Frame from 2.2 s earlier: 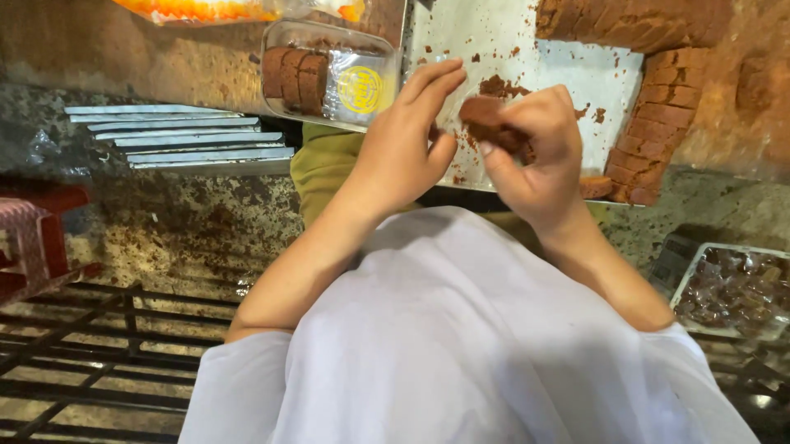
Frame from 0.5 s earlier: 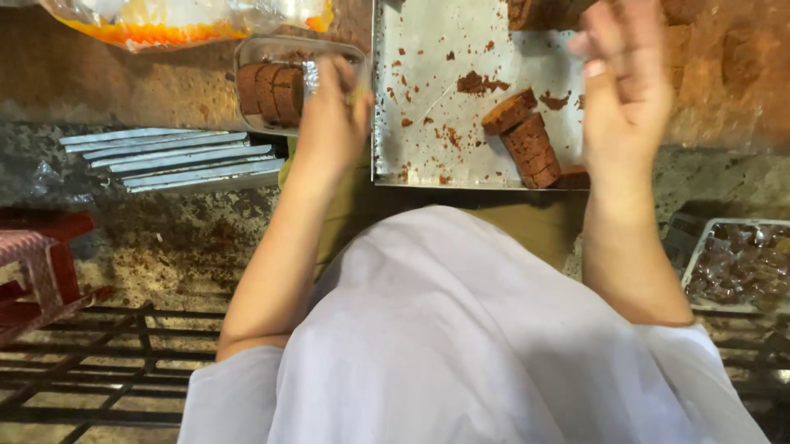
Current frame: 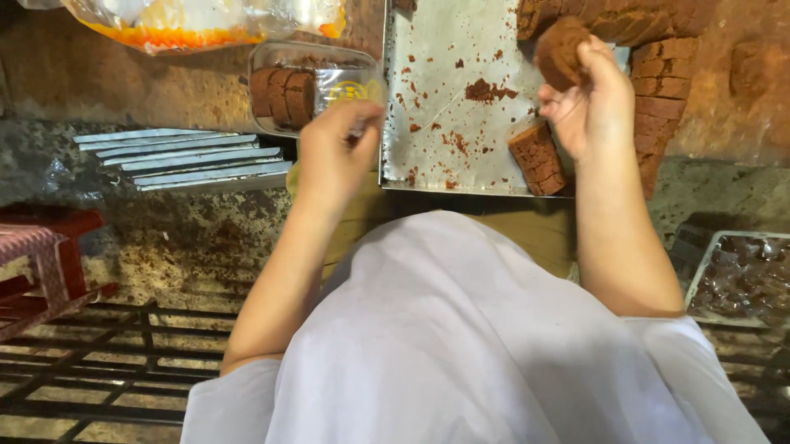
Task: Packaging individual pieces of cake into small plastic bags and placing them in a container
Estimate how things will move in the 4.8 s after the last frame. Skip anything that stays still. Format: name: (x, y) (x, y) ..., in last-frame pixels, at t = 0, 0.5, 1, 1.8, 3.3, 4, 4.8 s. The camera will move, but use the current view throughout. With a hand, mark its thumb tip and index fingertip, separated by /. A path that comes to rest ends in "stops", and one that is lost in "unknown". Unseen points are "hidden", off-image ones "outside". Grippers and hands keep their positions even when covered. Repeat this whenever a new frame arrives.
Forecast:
brown cake slice: (562, 52) (476, 121) hidden hidden hidden hidden hidden
brown cake slice: (528, 139) (528, 139) (528, 139) (488, 112) hidden hidden hidden
brown cake slice: (536, 157) (536, 157) (536, 157) hidden (541, 76) (466, 104) hidden
brown cake slice: (543, 171) (543, 171) (543, 171) (543, 171) (543, 171) (549, 140) (554, 115)
small clear bag with yellow logo: (352, 99) (424, 84) (591, 71) hidden hidden hidden hidden
small clear bag with yellow logo: hidden (346, 103) (346, 103) (402, 88) hidden hidden hidden
small clear bag with yellow logo: hidden hidden hidden (344, 104) (369, 81) (464, 103) hidden
left hand: (371, 127)/(382, 113) (459, 129)/(476, 85) (391, 116)/(405, 90) (437, 138)/(456, 80) (380, 124)/(401, 92) (493, 177)/(518, 147) (387, 125)/(396, 120)
right hand: (581, 55)/(569, 38) (476, 142)/(463, 116) (586, 100)/(627, 24) (497, 137)/(522, 120) (546, 79)/(548, 54) (466, 140)/(465, 157) (573, 99)/(571, 101)

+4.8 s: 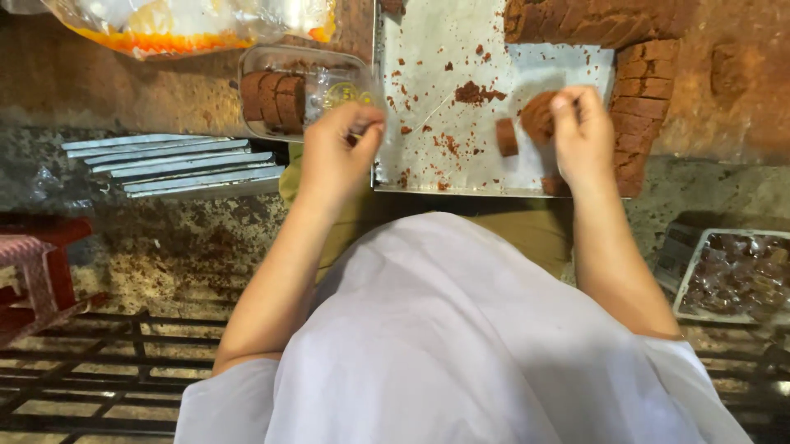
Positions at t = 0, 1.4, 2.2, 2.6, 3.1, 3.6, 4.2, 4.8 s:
brown cake slice: (506, 137) (453, 145) (475, 121) hidden hidden hidden hidden hidden
brown cake slice: (555, 186) (555, 186) (555, 186) (555, 186) (494, 127) (451, 129) hidden hidden
small clear bag with yellow logo: hidden (338, 98) (478, 117) hidden hidden hidden hidden hidden
small clear bag with yellow logo: hidden hidden (333, 101) (344, 88) (414, 101) (444, 124) hidden hidden
large plastic bag with orange trim: (188, 23) (188, 23) (188, 23) (188, 23) (188, 23) (188, 23) (189, 7) outside
left hand: (378, 127)/(386, 122) (357, 111)/(355, 121) (470, 202)/(507, 173) (337, 105)/(338, 98) (427, 154)/(446, 114) (456, 190)/(485, 156) (81, 41)/(76, 24) outside
right hand: (560, 100)/(558, 102) (454, 165)/(465, 138) (483, 132)/(501, 78) (598, 182)/(575, 137) (495, 147)/(524, 106) (454, 130)/(440, 104) outside outside

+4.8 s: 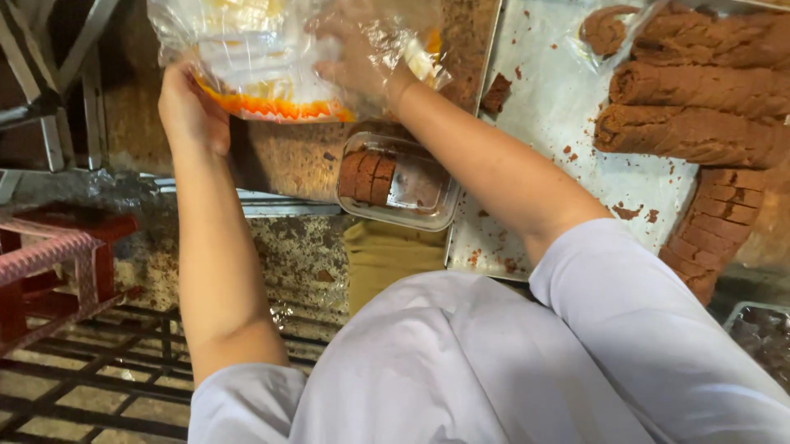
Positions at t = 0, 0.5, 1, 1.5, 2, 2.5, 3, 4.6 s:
large plastic bag with orange trim: (290, 55) (293, 52) (306, 60) (315, 62) (339, 88) stops
stack of small plastic bags with yellow logo: hidden hidden hidden (511, 63) (612, 271) (588, 256) (560, 324) (599, 263)
left hand: (197, 65)/(205, 51) (198, 59)/(205, 47) (256, 80)/(186, 53) (336, 79)/(287, 25) (632, 313)/(661, 211) (598, 230)/(620, 225) (549, 312)/(608, 318) (589, 271)/(588, 250)
right hand: (313, 66)/(313, 38) (321, 38)/outside (392, 54)/(385, 26) (544, 38)/(547, 44) (625, 232)/(611, 215) (565, 331)/(609, 242) (593, 294)/(552, 249) (637, 224)/(646, 269)

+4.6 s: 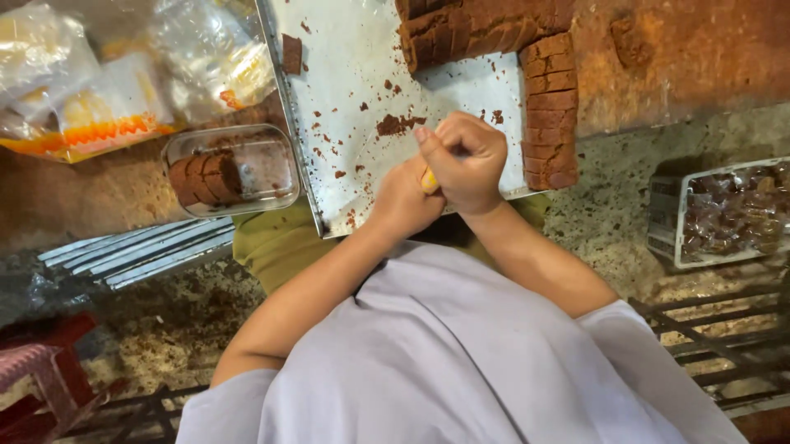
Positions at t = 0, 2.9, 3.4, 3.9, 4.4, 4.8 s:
stack of small plastic bags with yellow logo: (431, 180) (494, 190) (335, 231) (264, 198) (239, 180) (244, 168)
left hand: (446, 193)/(440, 175) (461, 228)/(427, 126) (328, 209)/(383, 189) (298, 221)/(250, 154) (272, 201)/(272, 199) (276, 191)/(277, 174)
right hand: (414, 127)/(443, 165) (572, 117)/(572, 97) (416, 133)/(378, 121) (334, 188)/(327, 182) (355, 122)/(359, 81) (512, 128)/(562, 89)

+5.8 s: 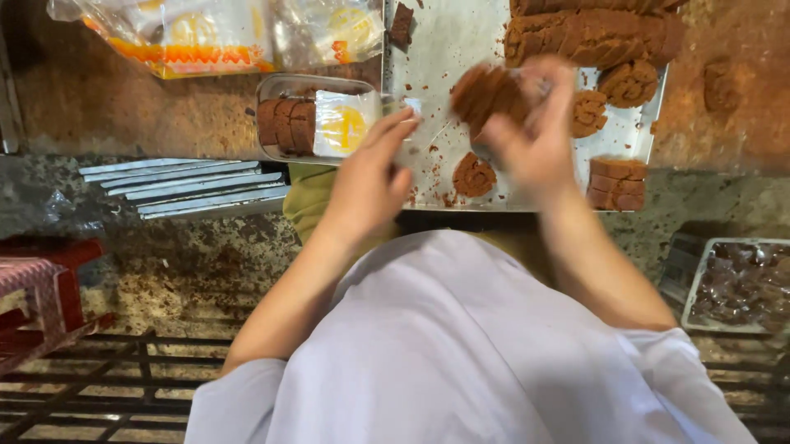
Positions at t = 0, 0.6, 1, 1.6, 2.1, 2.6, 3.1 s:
cracked brown cake slice: (489, 101) (494, 114) (467, 129) (428, 94) (430, 77) (439, 142) (433, 99)
small clear bag with yellow logo: hidden hidden hidden (343, 119) (341, 81) (400, 80) (427, 92)
left hand: (399, 174)/(421, 124) (436, 166)/(448, 110) (438, 155)/(439, 118) (346, 175)/(351, 133) (338, 139)/(347, 95) (420, 150)/(426, 94) (454, 146)/(467, 101)
right hand: (493, 125)/(513, 86) (499, 125)/(512, 96) (462, 149)/(501, 133) (424, 115)/(427, 72) (438, 107)/(433, 64) (442, 161)/(435, 129) (473, 143)/(462, 107)

